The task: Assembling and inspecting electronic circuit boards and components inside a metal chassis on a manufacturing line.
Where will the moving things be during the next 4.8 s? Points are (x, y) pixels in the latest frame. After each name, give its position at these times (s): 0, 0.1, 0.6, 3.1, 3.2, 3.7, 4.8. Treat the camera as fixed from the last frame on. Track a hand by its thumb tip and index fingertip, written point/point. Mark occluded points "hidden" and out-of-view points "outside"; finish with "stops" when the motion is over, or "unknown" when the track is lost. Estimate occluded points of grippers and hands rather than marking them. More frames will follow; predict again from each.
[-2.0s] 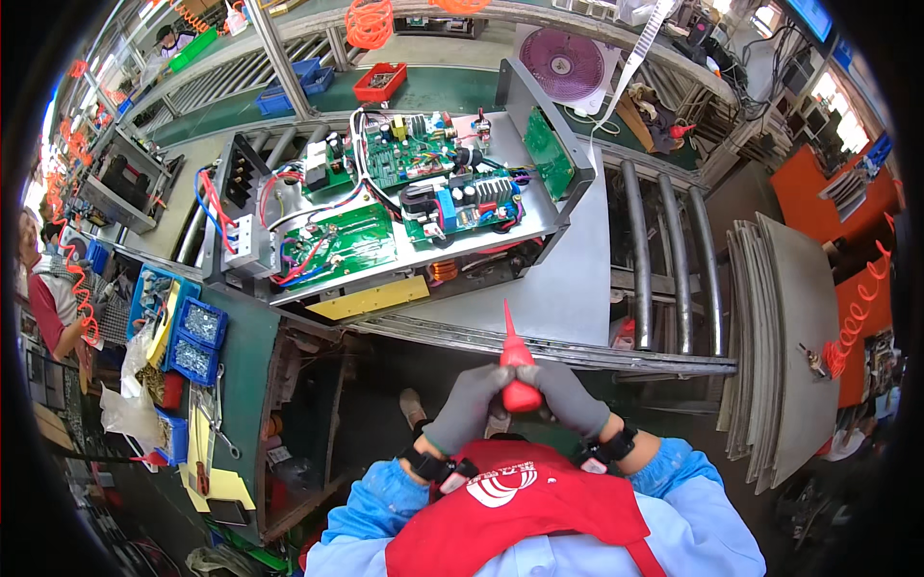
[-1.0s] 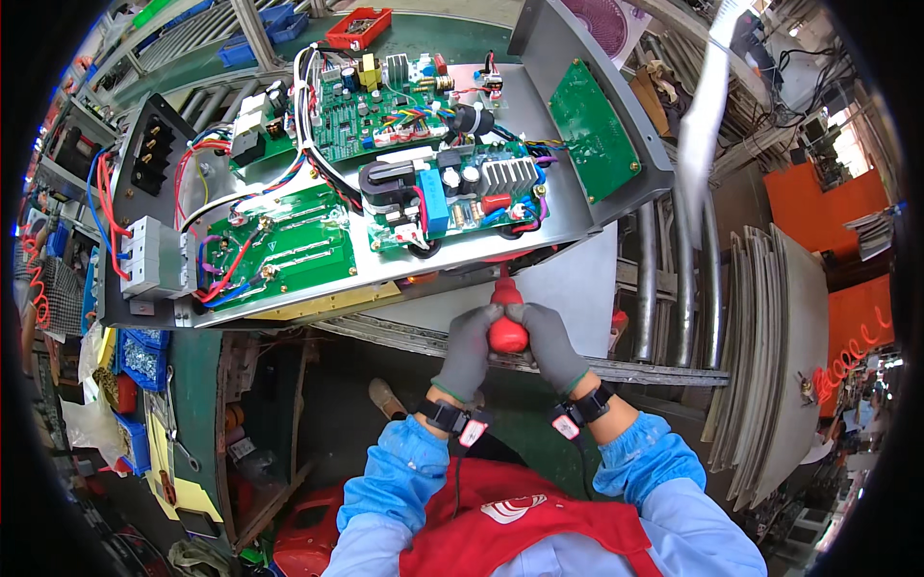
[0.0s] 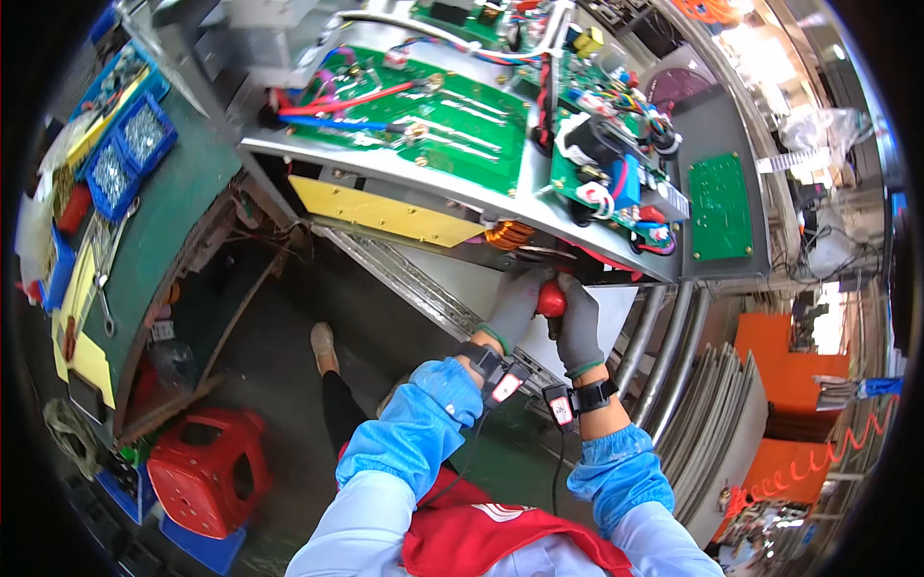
red glue bottle: (552, 299) (550, 296) (558, 295) (336, 241) (337, 234) (338, 225) (347, 245)
left hand: (544, 263)/(554, 270) (546, 261)/(557, 268) (558, 264)/(562, 273) (388, 213)/(412, 236) (390, 210)/(412, 232) (387, 204)/(409, 234) (393, 240)/(407, 260)
right hand: (567, 274)/(548, 289) (567, 272)/(550, 289) (576, 268)/(557, 286) (436, 198)/(414, 228) (438, 197)/(409, 219) (439, 192)/(425, 218) (442, 227)/(425, 260)

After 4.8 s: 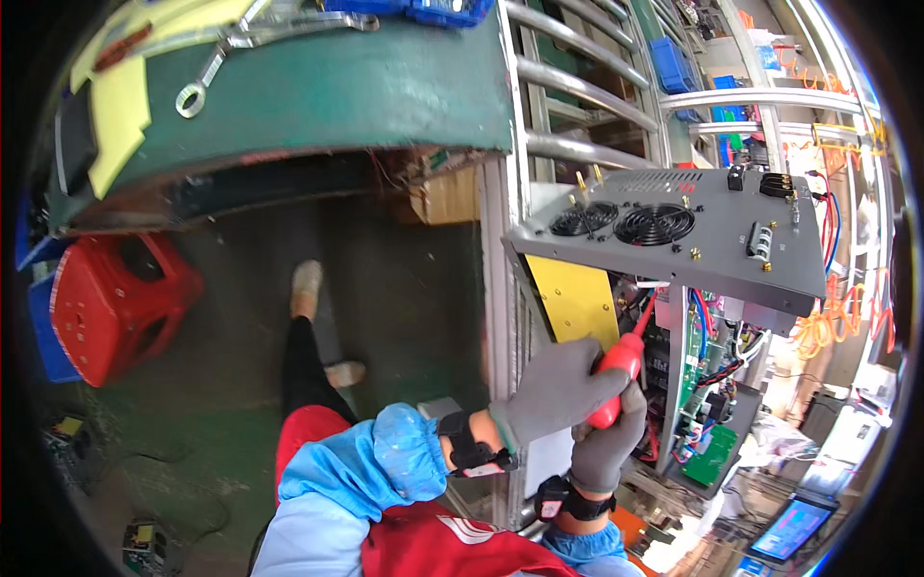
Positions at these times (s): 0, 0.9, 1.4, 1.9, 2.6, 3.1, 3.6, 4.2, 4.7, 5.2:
red glue bottle: (618, 372) (470, 72) (473, 41) stops
red and blue wires: (830, 231) (830, 231) (798, 216) (806, 173) (796, 194) (806, 212) (795, 198) (788, 201) (784, 193) (816, 217)
left hand: (617, 376)/(587, 376) (475, 81)/(463, 55) (766, 245)/(754, 207) (778, 199)/(765, 177) (779, 233)/(765, 183) (793, 236)/(775, 202) (782, 223)/(772, 198) (795, 214)/(775, 192) (801, 216)/(778, 198) (804, 224)/(795, 203)
right hand: (636, 387)/(603, 389) (798, 417)/(792, 408) (782, 230)/(787, 205) (780, 195)/(783, 176) (787, 231)/(790, 216) (786, 237)/(781, 221) (776, 218)/(773, 202) (770, 202)/(771, 191) (762, 187)/(762, 184) (811, 194)/(811, 177)

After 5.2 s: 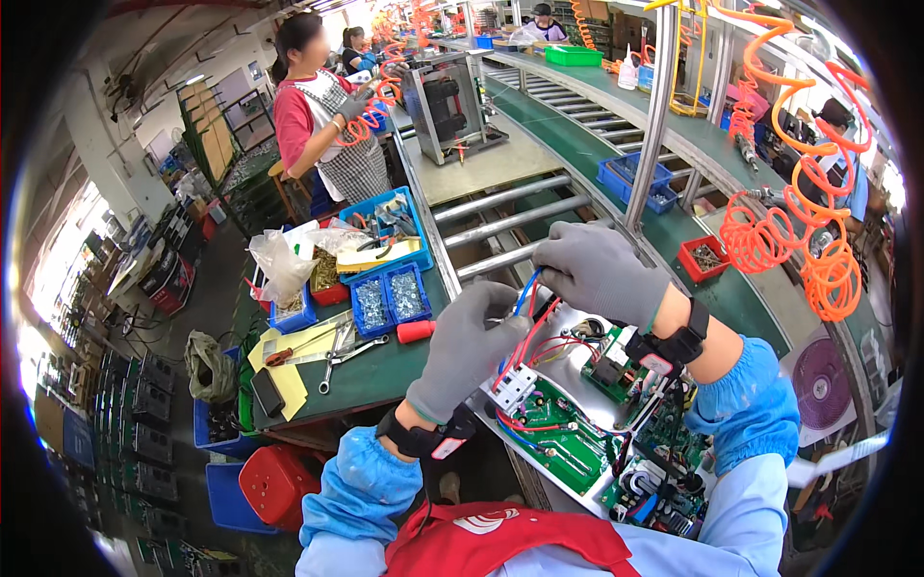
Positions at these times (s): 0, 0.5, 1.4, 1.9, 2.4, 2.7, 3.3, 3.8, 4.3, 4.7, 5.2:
red and blue wires: (527, 303) (526, 280) (525, 326) (559, 332) (539, 311) (535, 316) (550, 321) (539, 327) (543, 322) (550, 330) (545, 323)
left hand: (519, 321)/(511, 314) (535, 312)/(513, 288) (499, 319)/(516, 312) (547, 375)/(532, 359) (531, 356)/(515, 334) (532, 361)/(517, 334) (548, 362)/(539, 341) (535, 363)/(538, 338) (543, 363)/(543, 338) (549, 372)/(550, 342) (539, 356)/(535, 313)
right hand: (548, 276)/(543, 264) (539, 278)/(539, 266) (583, 298)/(580, 289) (587, 325)/(580, 312) (572, 312)/(561, 298) (573, 313)/(558, 299) (577, 300)/(582, 292) (573, 311)/(581, 279) (577, 328)/(574, 313) (581, 342)/(579, 329) (575, 321)/(574, 311)

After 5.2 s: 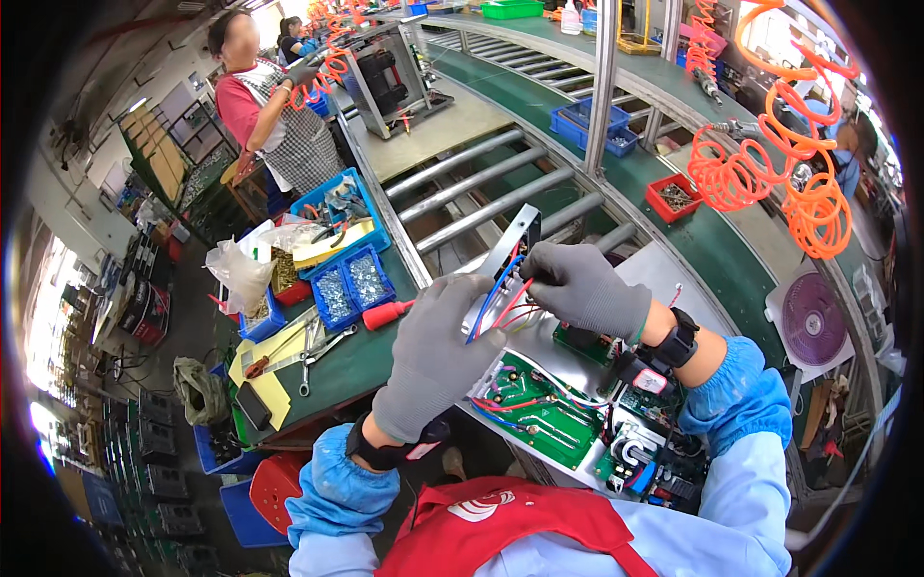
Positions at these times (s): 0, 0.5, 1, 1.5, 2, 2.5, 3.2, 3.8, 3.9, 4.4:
left hand: (495, 335)/(483, 288) (513, 337)/(501, 284) (498, 337)/(483, 296) (498, 335)/(481, 287) (494, 333)/(476, 287) (501, 338)/(483, 291) (506, 339)/(489, 294) (486, 339)/(469, 294) (482, 341)/(468, 296) (480, 346)/(465, 303)
right hand: (533, 288)/(530, 276) (532, 282)/(522, 272) (513, 276)/(518, 254) (531, 277)/(526, 261) (529, 266)/(520, 255) (529, 269)/(520, 256) (527, 274)/(523, 265) (525, 270)/(514, 256) stops

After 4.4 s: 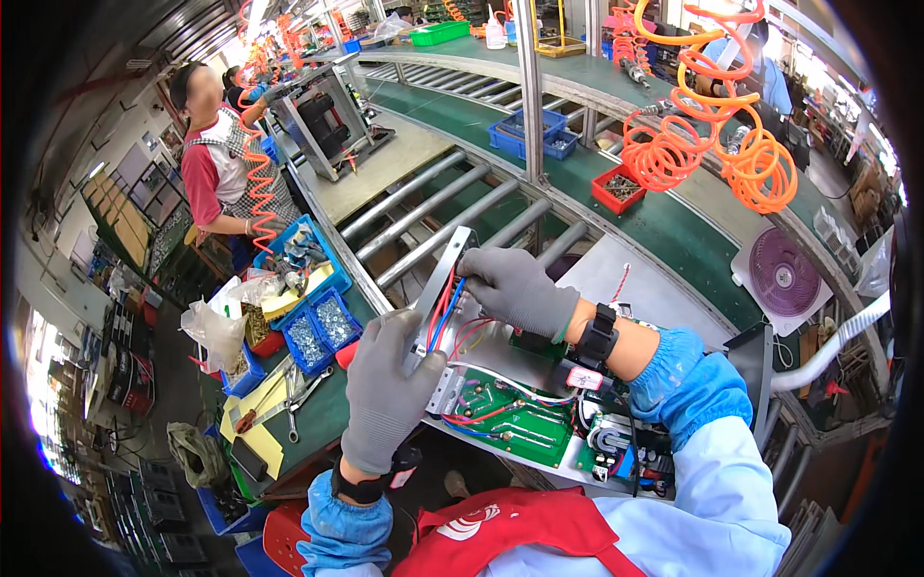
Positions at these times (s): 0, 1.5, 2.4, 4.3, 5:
red and blue wires: (445, 310) (483, 225) stops
left hand: (435, 356)/(415, 319) (477, 315)/(466, 270) (354, 349)/(353, 348) (346, 279)/(352, 278) (408, 247)/(416, 238)
right hand: (471, 282)/(460, 270) (542, 210)/(523, 182) (563, 198)/(550, 169) (564, 204)/(560, 158) (416, 260)/(434, 264)

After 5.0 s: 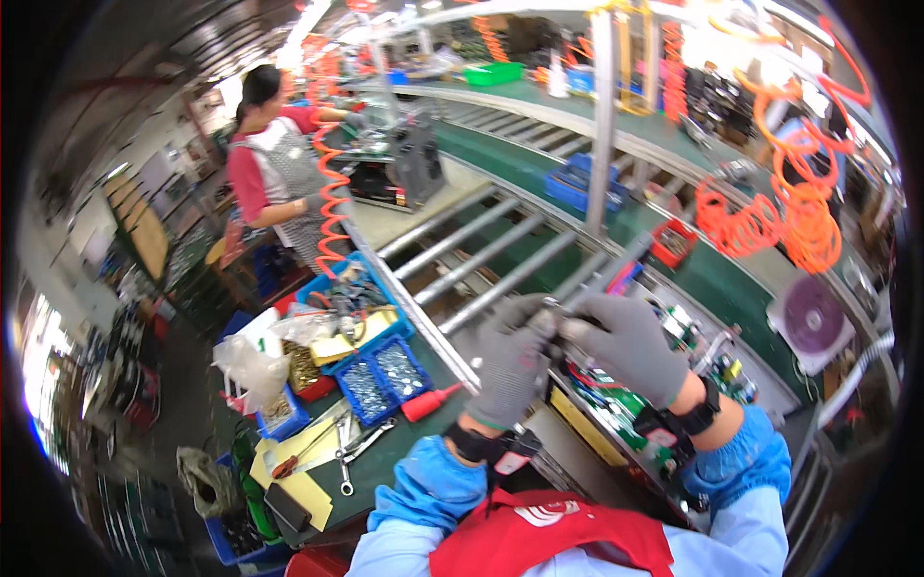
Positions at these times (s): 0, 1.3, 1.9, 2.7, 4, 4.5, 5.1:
left hand: (550, 312)/(554, 302) (543, 295)/(544, 289) (554, 274)/(557, 266) (565, 274)/(566, 272) (566, 296)/(566, 291) (557, 294)/(559, 291) (570, 295)/(569, 290)
right hand: (570, 328)/(576, 330) (632, 266)/(634, 273) (654, 250)/(655, 254) (637, 284)/(633, 287) (633, 281)/(635, 281) (617, 280)/(615, 285) (630, 276)/(627, 281)

